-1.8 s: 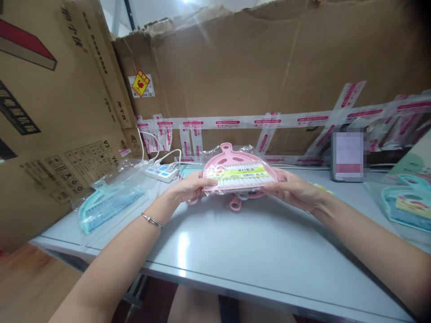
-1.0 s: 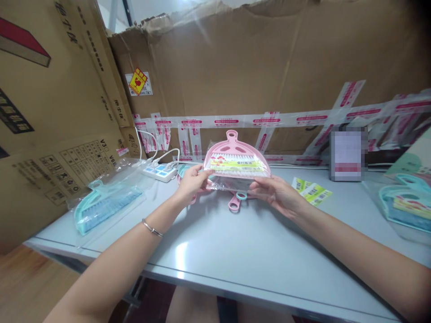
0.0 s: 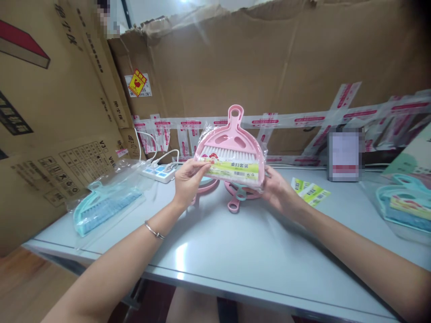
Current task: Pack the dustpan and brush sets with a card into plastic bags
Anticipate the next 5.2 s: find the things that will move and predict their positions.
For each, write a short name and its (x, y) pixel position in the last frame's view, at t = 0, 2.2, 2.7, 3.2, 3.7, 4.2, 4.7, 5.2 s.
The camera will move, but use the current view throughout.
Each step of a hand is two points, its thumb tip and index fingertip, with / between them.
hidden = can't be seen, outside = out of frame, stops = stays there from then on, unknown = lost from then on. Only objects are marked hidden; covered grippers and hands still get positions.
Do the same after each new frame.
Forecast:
bagged pink dustpan and brush set: (232, 155) hidden (427, 204) stops
teal dustpan: (206, 181) (206, 181) (198, 173) (193, 164) (238, 190) (226, 174) (225, 174) (215, 195)
teal brush with blue bristles: (241, 191) (241, 191) (241, 191) (241, 191) (253, 179) (262, 170) (269, 163) (257, 191)
left hand: (210, 166)/(211, 166) (201, 173)/(203, 172) (185, 176)/(185, 167) (177, 147)/(164, 123) (209, 165)/(204, 138) (211, 168)/(208, 161) (209, 169)/(207, 161) (221, 174)/(224, 170)

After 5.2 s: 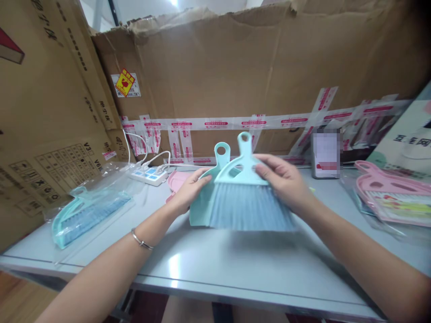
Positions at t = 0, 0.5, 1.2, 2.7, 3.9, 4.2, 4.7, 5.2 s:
teal dustpan: (205, 197) (226, 196) (236, 209) (220, 188) (218, 176) (226, 178) (232, 181) (236, 182)
teal brush with blue bristles: (247, 191) (227, 195) (236, 207) (221, 188) (220, 178) (228, 179) (234, 183) (238, 184)
green printed label card: (299, 197) (299, 197) (299, 197) (298, 190) (227, 181) (232, 181) (238, 183) (244, 182)
clear plastic bag: (96, 192) (96, 192) (96, 192) (96, 192) (96, 192) (96, 192) (97, 187) (184, 165)
left hand: (213, 176)/(216, 172) (224, 182)/(223, 174) (228, 186)/(226, 194) (209, 171)/(210, 172) (217, 183)/(208, 167) (223, 183)/(215, 165) (139, 182)/(133, 183) (170, 165)/(178, 164)
right hand: (258, 163)/(252, 160) (237, 174)/(233, 169) (231, 165)/(231, 172) (299, 181)/(308, 181) (240, 177)/(253, 177) (233, 180)/(233, 177) (236, 182)/(238, 174) (241, 179)/(240, 171)

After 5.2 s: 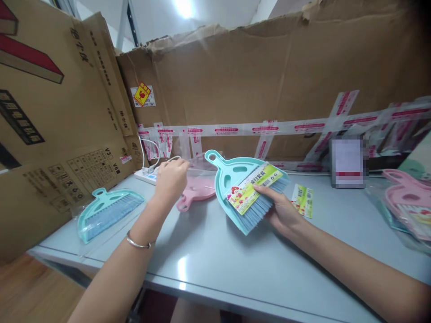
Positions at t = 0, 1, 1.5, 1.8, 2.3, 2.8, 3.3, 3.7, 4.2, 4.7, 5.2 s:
teal dustpan: (246, 188) (238, 191) (247, 183) (250, 183) (245, 180) (239, 182) (233, 186) (235, 183) (237, 178) (239, 174) (242, 170)
teal brush with blue bristles: (249, 190) (240, 194) (249, 185) (252, 185) (247, 182) (240, 185) (234, 188) (235, 185) (238, 180) (239, 176) (242, 172)
green printed label card: (255, 188) (248, 194) (255, 188) (258, 187) (253, 187) (243, 188) (232, 183) (234, 180) (237, 173) (239, 171) (242, 168)
clear plastic bag: (196, 171) (235, 168) (235, 167) (238, 164) (236, 160) (237, 166) (230, 175) (232, 179) (237, 177) (238, 177) (241, 178)
clear plastic bag: (193, 173) (213, 196) (182, 143) (195, 180) (177, 192) stops
left hand: (182, 170)/(189, 169) (233, 198)/(235, 198) (161, 154)/(175, 150) (181, 182)/(189, 186) (235, 186)/(227, 177) (231, 193)/(226, 182) (221, 186)/(222, 185) (224, 189)/(226, 182) (219, 180)/(219, 181) (222, 181)/(220, 186) (227, 201)/(225, 170)
right hand: (252, 185)/(251, 177) (246, 196)/(243, 189) (254, 190)/(253, 179) (255, 188)/(256, 176) (252, 187)/(253, 175) (257, 182)/(259, 180) (254, 192)/(248, 182) (252, 192)/(251, 185) (253, 192)/(250, 181) (252, 184)/(256, 193) (264, 173)/(267, 193)

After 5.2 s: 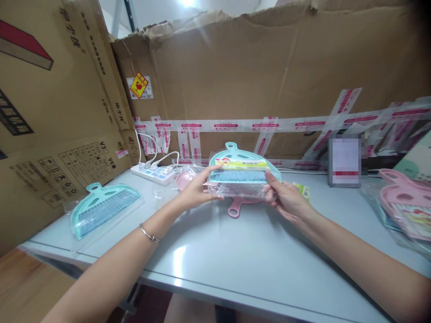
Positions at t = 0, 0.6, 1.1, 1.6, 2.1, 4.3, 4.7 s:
teal dustpan: (240, 167) (236, 161) (237, 154) (241, 156) (236, 167) (411, 195) (411, 195)
teal brush with blue bristles: (240, 169) (237, 163) (238, 157) (242, 160) (237, 169) (413, 198) (413, 198)
green printed label card: (241, 164) (237, 161) (238, 159) (242, 165) (238, 171) (421, 203) (421, 203)
clear plastic bag: (240, 174) (238, 165) (238, 157) (242, 159) (237, 169) (411, 199) (411, 199)
clear plastic bag: (174, 187) (174, 187) (174, 187) (174, 187) (174, 187) (168, 168) (174, 185)
left hand: (225, 198)/(224, 166) (218, 180)/(214, 171) (214, 175)/(210, 174) (216, 181)/(214, 182) (214, 176)/(202, 170) (154, 165)/(155, 165) (169, 190)/(173, 170)
right hand: (263, 170)/(265, 191) (261, 201)/(263, 156) (267, 176)/(269, 187) (273, 179)/(284, 187) (269, 174)/(273, 163) unknown

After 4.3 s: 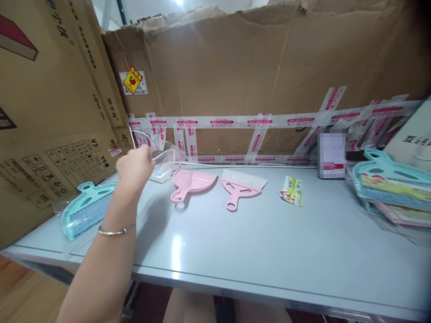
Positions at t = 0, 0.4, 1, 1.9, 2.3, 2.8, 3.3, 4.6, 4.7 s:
pink dustpan: (193, 182) (193, 182) (193, 182) (198, 182) (185, 162) (231, 171) (207, 161) (238, 203) (238, 206)
pink brush with white bristles: (241, 187) (241, 187) (241, 187) (241, 187) (241, 187) (241, 187) (240, 191) (237, 200) (238, 202)
clear plastic bag: (165, 163) (173, 179) (189, 185) (121, 176) stops
left hand: (150, 161)/(151, 161) (167, 185)/(171, 165) (188, 206)/(194, 198) (188, 201)/(178, 198) (171, 159)/(170, 145) (210, 161)/(207, 128) (191, 152)/(191, 150) (229, 181)/(230, 178) (230, 181)/(230, 179)

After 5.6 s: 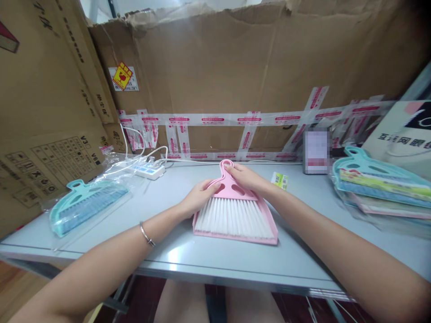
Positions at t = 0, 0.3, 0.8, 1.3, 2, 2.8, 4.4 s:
pink dustpan: (233, 210) (234, 207) (232, 208) (230, 205) (218, 193) (211, 186) (221, 179)
pink brush with white bristles: (232, 205) (233, 204) (231, 205) (230, 203) (218, 192) (212, 188) (223, 181)
green printed label card: (279, 181) (279, 181) (279, 181) (279, 181) (279, 186) (216, 188) (226, 179)
left hand: (223, 184)/(225, 186) (223, 184)/(224, 185) (222, 184)/(224, 187) (220, 183)/(222, 182) (211, 176)/(211, 181) (205, 171)/(208, 174) (138, 168)/(139, 170)
right hand: (222, 165)/(228, 176) (223, 165)/(227, 176) (219, 173)/(222, 180) (225, 166)/(224, 176) (270, 179)/(285, 178) (226, 173)/(226, 159) (225, 177)/(226, 170)

